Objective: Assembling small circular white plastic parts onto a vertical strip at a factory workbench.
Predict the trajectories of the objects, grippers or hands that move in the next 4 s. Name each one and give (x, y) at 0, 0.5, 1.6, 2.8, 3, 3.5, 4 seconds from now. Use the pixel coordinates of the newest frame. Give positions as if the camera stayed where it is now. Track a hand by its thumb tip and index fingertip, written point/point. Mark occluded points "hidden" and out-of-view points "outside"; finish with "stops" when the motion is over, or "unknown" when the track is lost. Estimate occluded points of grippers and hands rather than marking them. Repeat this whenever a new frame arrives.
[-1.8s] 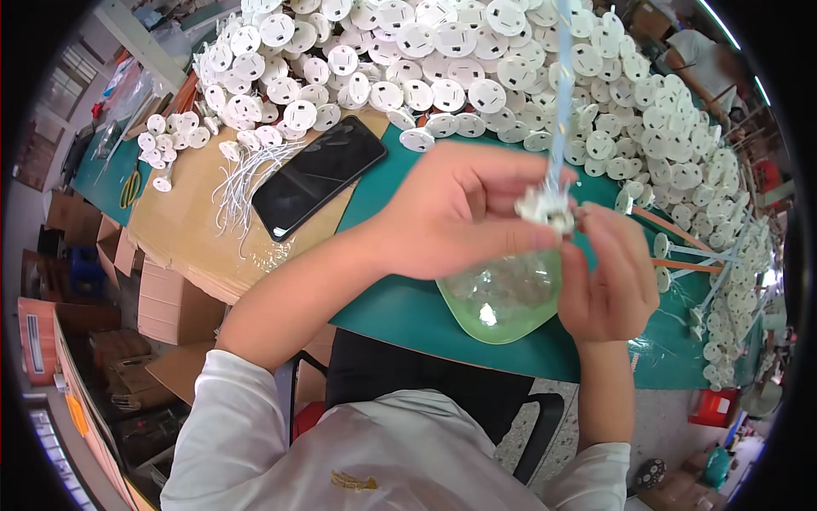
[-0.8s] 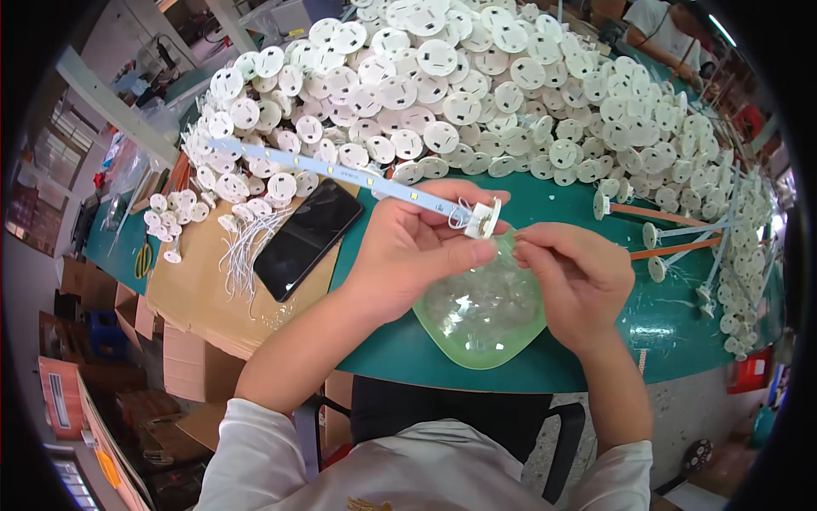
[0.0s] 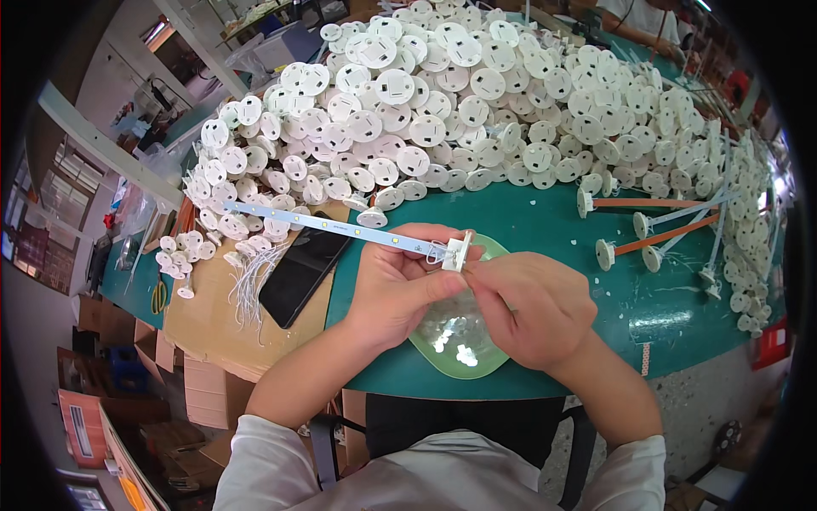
LED strip with round white base: (366, 234) (366, 236) (150, 141) hidden hidden hidden hidden
LED strip with round white base: (651, 240) (651, 240) (651, 240) (663, 238) (662, 241) (493, 132) (488, 149)
left hand: (449, 286)/(450, 230) (442, 291)/(448, 232) (163, 204)/(159, 191) (426, 205)/(418, 207) (430, 209)/(422, 215) (451, 241)/(499, 203) (485, 270)/(511, 234)
right hand: (479, 281)/(483, 274) (476, 285)/(474, 271) (489, 250)/(486, 249) (595, 256)/(612, 237) (592, 249)/(607, 239) (487, 245)/(491, 236) (509, 261)/(510, 246)

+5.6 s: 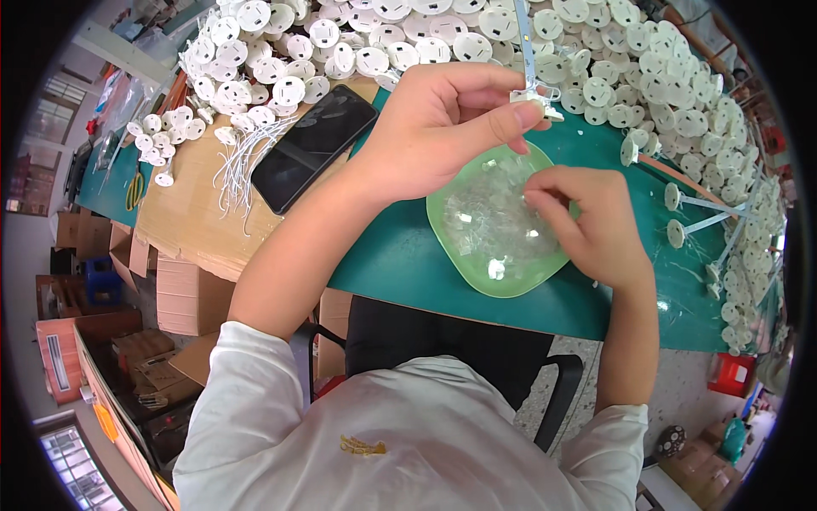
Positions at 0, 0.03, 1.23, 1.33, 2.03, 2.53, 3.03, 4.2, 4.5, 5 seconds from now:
LED strip with round white base: (525, 38) (527, 41) (471, 113) (465, 114) (473, 112) (455, 120) (454, 101) (136, 107) hidden hidden
small clear plastic tab: (522, 194) (525, 192) (557, 175) (554, 176) (555, 188) (552, 188) (553, 170) hidden hidden hidden
left hand: (528, 119)/(536, 97) (528, 119)/(536, 95) (534, 184)/(547, 111) (534, 179)/(545, 106) (540, 204)/(559, 124) (537, 215)/(551, 132) (534, 181)/(542, 114) (133, 115)/(132, 116) (180, 51)/(175, 31) (497, 100)/(480, 106)
right hand: (536, 210)/(531, 196) (538, 206)/(534, 192) (568, 188)/(581, 178) (567, 187)/(579, 177) (563, 195)/(570, 182) (566, 191)/(576, 188) (562, 179)/(572, 173) (544, 159)/(546, 162) (549, 158)/(551, 158) (564, 158)/(555, 150)

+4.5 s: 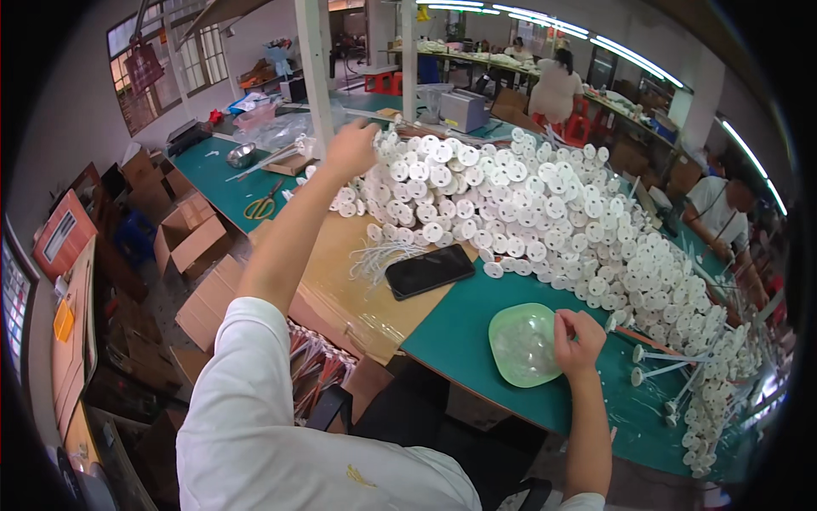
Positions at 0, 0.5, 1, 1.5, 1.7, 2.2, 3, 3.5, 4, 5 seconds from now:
LED strip with round white base: (665, 369) (665, 369) (665, 369) (665, 369) (668, 370) (622, 320) (571, 249) (575, 253) (577, 250) (534, 247)
left hand: (379, 150)/(383, 133) (545, 282)/(536, 283) (545, 285)/(532, 284) (543, 300)/(531, 301) (544, 301)/(530, 303) (554, 331)/(556, 329) (555, 310)/(568, 310) (553, 314)/(566, 312) (550, 316)/(565, 310) (556, 287)/(557, 269)
right hand: (561, 318)/(562, 317) (569, 321)/(565, 316) (588, 329)/(587, 326) (613, 365)/(626, 349) (620, 383)/(633, 373) (571, 345)/(580, 334) (561, 321)/(571, 306) (562, 323)/(570, 308) (564, 321)/(567, 311) (543, 365)/(547, 352)

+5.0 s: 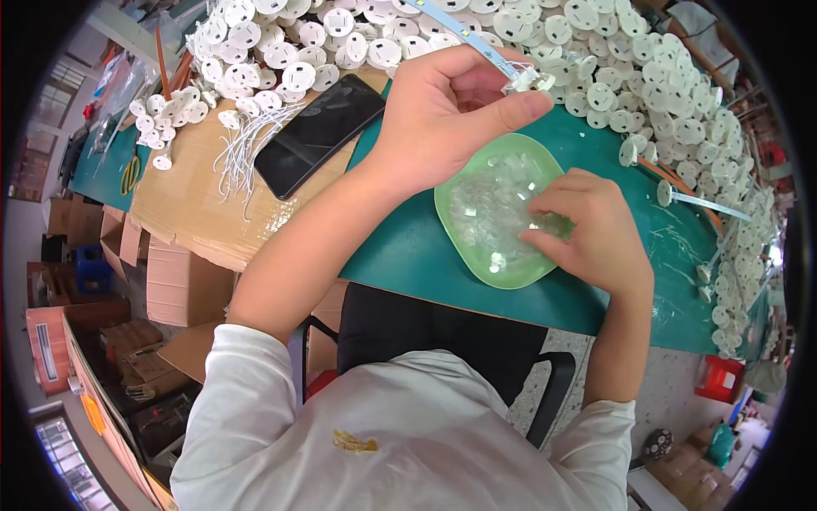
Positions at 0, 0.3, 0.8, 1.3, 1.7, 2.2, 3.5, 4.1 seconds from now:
LED strip with round white base: (466, 34) (473, 47) (407, 59) (494, 96) (507, 106) (511, 103) (532, 86) (123, 36)
small clear plastic tab: hidden hidden (531, 196) (576, 169) (561, 172) (557, 171) (553, 162) hidden
left hand: (539, 107)/(529, 71) (546, 122)/(535, 79) (543, 143)/(541, 87) (535, 152)/(544, 92) (543, 179)/(551, 115) (539, 183)/(546, 128) (541, 179)/(538, 127) (193, 105)/(195, 84)
right hand: (538, 236)/(542, 215) (532, 236)/(535, 223) (544, 211)/(542, 201) (588, 178)/(597, 166) (570, 184)/(582, 183) (563, 176)/(577, 174) (561, 170)/(569, 166) (556, 188)/(561, 190)

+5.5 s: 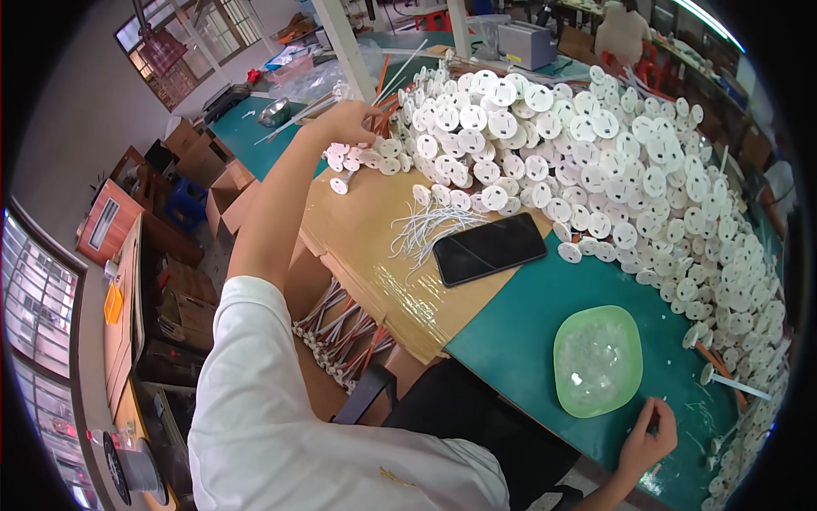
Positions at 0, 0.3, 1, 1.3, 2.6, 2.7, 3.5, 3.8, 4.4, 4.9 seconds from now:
LED strip with round white base: (735, 385) (735, 385) (735, 385) (735, 385) (661, 220) (660, 239) (669, 260) (668, 263) (634, 235) (630, 234)
left hand: (373, 140)/(375, 121) (377, 118)/(369, 109) (376, 116)/(377, 111) (486, 103)/(483, 91) (636, 310)/(644, 321) (636, 314)/(641, 319) (649, 318)/(645, 346) (651, 334)/(649, 346) (648, 327)/(656, 293) (651, 331)/(655, 303)
right hand: (655, 404)/(655, 402) (645, 404)/(646, 404) (641, 400)/(643, 398) (647, 401)/(648, 388) (636, 328)/(653, 312) (638, 331)/(651, 315) (644, 339)/(651, 325) (653, 337)/(659, 325) (598, 381)/(601, 364) (598, 374)/(598, 365)

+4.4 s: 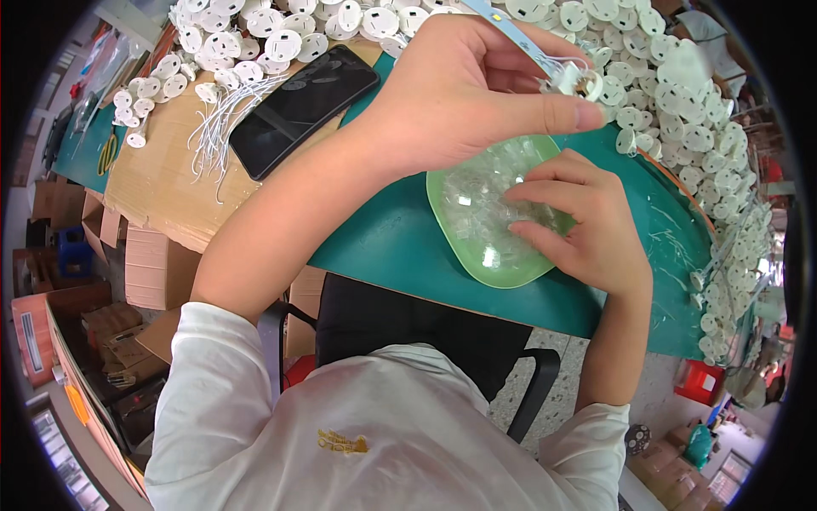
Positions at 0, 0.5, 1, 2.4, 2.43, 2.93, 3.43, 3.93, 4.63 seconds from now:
LED strip with round white base: (513, 32) (509, 31) (497, 32) outside outside (579, 23) (572, 13) (490, 3) (458, 6)
small clear plastic tab: hidden hidden hidden hidden hidden hidden (540, 122) (575, 135) (565, 140)
left hand: (583, 128)/(576, 80) (591, 134)/(579, 94) (571, 133)/(580, 89) (560, 125)/(560, 85) (548, 123)/(550, 82) (536, 122)/(546, 82) (532, 100)/(543, 54) (559, 157)/(579, 86) (566, 150)/(580, 93)
right hand: (523, 226)/(520, 201) (520, 217)/(516, 204) (533, 207)/(538, 202) (514, 193)/(524, 161) (507, 196)/(515, 172) (521, 184)/(520, 178) (565, 134)/(542, 132) (585, 149)/(573, 140) (585, 144)/(591, 115)

